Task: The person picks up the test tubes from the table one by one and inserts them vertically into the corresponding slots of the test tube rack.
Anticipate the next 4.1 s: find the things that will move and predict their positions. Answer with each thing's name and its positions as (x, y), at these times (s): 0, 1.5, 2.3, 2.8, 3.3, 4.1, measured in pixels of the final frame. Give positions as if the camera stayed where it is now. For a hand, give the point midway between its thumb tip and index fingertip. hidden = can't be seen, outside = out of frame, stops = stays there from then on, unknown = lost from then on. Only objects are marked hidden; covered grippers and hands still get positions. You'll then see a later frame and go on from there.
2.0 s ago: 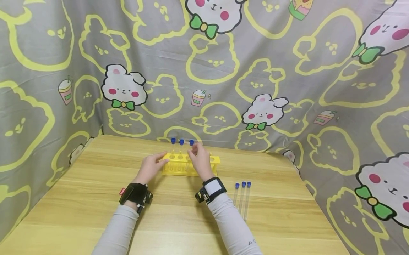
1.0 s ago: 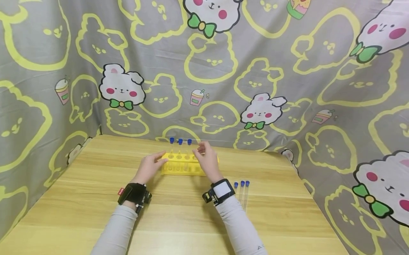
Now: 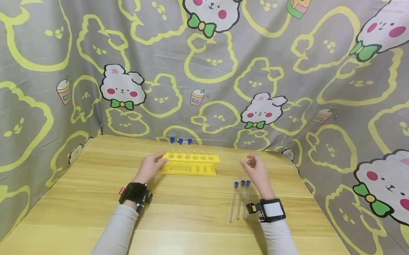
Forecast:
clear test tube with blue cap: (247, 200) (249, 201) (252, 195) (253, 187) (248, 174) (222, 151)
right hand: (249, 160) (254, 193) (256, 186) (259, 176) (254, 160) (227, 139)

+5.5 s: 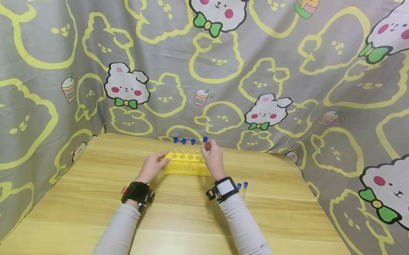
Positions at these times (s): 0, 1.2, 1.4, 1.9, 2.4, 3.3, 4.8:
clear test tube with blue cap: (244, 197) (244, 197) (244, 197) (244, 197) (244, 197) (246, 201) (251, 193)
right hand: (207, 145) (204, 148) (206, 149) (219, 153) (240, 161) (251, 190) (255, 181)

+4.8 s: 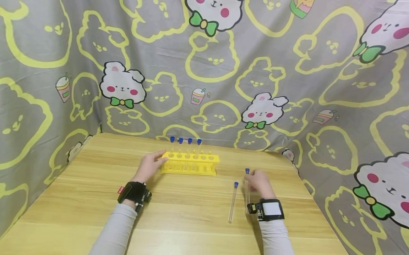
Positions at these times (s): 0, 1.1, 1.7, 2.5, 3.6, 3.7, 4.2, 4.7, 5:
clear test tube with blue cap: (247, 191) (243, 167) (226, 152) (211, 152) (205, 156) stops
right hand: (252, 180) (248, 153) (230, 139) (217, 140) (210, 148) (210, 148) (215, 148) (234, 153) (242, 167)

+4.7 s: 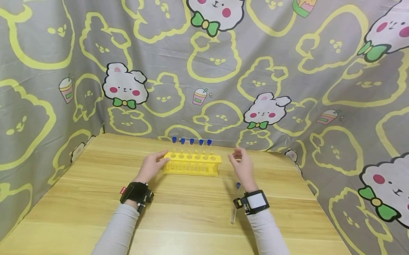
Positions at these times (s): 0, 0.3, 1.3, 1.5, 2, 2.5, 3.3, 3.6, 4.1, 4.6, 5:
clear test tube with blue cap: (235, 203) (235, 203) (235, 203) (235, 203) (239, 203) (244, 197) (243, 176) (240, 166) (233, 154) (224, 151) (217, 155)
right hand: (236, 153) (244, 167) (242, 192) (241, 193) (244, 192) (247, 184) (249, 160) (246, 149) (240, 139) (230, 137) (224, 142)

